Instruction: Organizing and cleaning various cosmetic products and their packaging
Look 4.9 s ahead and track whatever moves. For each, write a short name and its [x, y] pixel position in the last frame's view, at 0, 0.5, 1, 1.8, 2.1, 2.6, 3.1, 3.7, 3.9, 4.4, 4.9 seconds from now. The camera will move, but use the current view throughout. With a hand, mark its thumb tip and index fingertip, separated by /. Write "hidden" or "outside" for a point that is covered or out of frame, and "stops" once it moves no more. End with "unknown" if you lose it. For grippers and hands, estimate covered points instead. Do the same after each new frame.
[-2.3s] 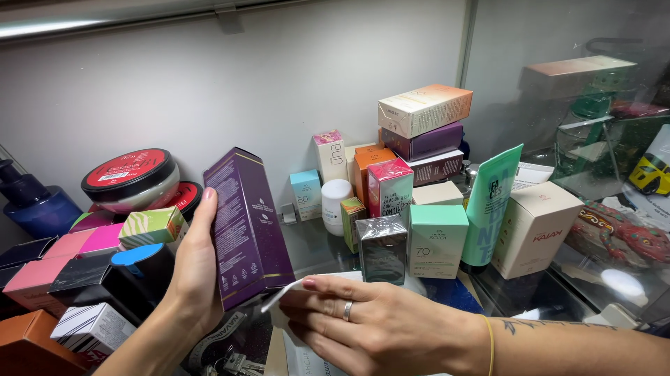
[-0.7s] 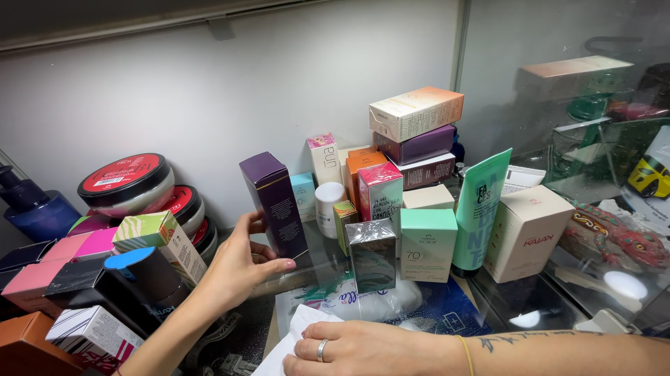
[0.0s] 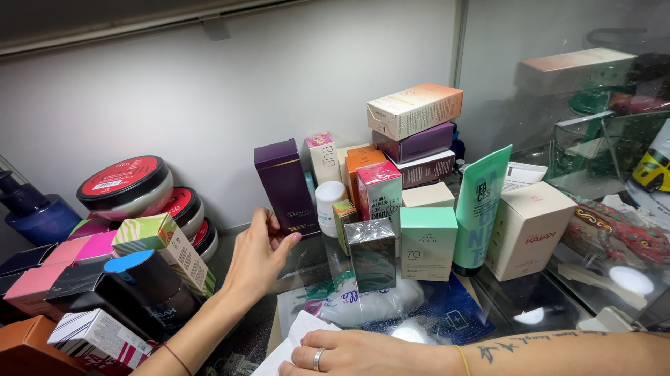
tall dark purple box: [286, 191] [263, 190] stops
white cleaning wipe: [296, 341] [292, 336] [286, 341] [295, 257] [260, 270] [292, 253] [258, 300] [256, 274] [237, 311] [276, 232] [247, 280]
dark blue spray bottle with bright blue top: [153, 285] [153, 285] [153, 285] [284, 280] [293, 318] [280, 297] [252, 246] [252, 280] [254, 258] [285, 309] [234, 238]
left hand: [297, 236]/[275, 233] [255, 250]/[241, 227] [175, 291]/[137, 255] [314, 275]/[308, 234] [327, 308]/[310, 296] [278, 270]/[314, 254] [172, 236]/[287, 238] [239, 237]/[293, 241] [234, 228]/[289, 251] [260, 294]/[304, 290] [203, 223]/[271, 222]
right hand: outside/[284, 368] [303, 373]/[284, 360] outside/[288, 372] [348, 243]/[295, 222] [337, 274]/[276, 250] [352, 259]/[302, 247] [291, 357]/[251, 331] [294, 372]/[260, 287] [295, 364]/[243, 341] [282, 354]/[273, 250] [289, 343]/[258, 324]

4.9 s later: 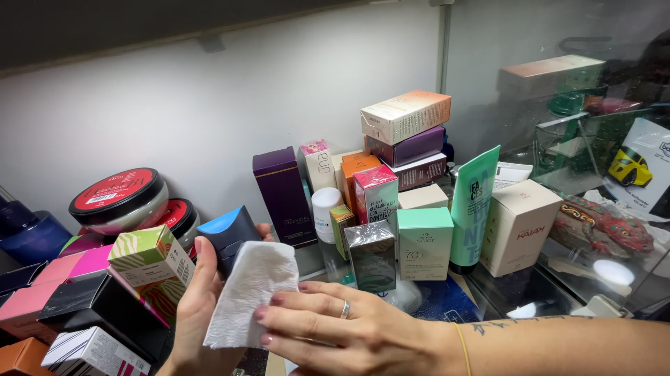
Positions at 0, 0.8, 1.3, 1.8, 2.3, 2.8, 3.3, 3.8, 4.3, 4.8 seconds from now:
white cleaning wipe: [251, 292] [290, 278] [279, 366] [279, 375] outside outside [280, 357] [302, 323] [308, 327] [308, 327]
dark blue spray bottle with bright blue top: [236, 251] [261, 341] [215, 270] [263, 253] [291, 238] [300, 232] stops
green leaf-patterned box: [154, 272] [154, 272] [154, 272] [154, 272] [154, 272] [154, 272] [154, 272] [167, 286] [268, 305] [277, 315]
left hand: [201, 238]/[269, 233] [320, 361]/[303, 295] [238, 261]/[242, 238] [288, 286]/[275, 250] [315, 277]/[273, 284] [320, 279]/[326, 276] [212, 248]/[175, 218] [184, 295]/[174, 248] [293, 321]/[293, 257] [302, 328]/[301, 279]
right hand: [298, 355]/[265, 337] [299, 342]/[293, 314] outside/[316, 373] outside outside outside [311, 349]/[278, 328] [300, 366]/[290, 366] [309, 320]/[297, 273] [300, 337]/[297, 293]

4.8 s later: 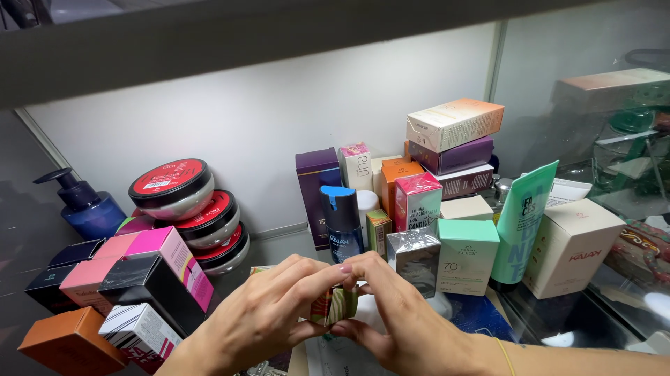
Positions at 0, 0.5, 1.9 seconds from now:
green leaf-patterned box: [319, 301] [310, 288] [324, 309]
left hand: [338, 317]/[343, 269] [308, 286]/[324, 269] [330, 310]/[319, 298]
right hand: [336, 326]/[336, 282] [333, 337]/[341, 328] [344, 294]/[346, 293]

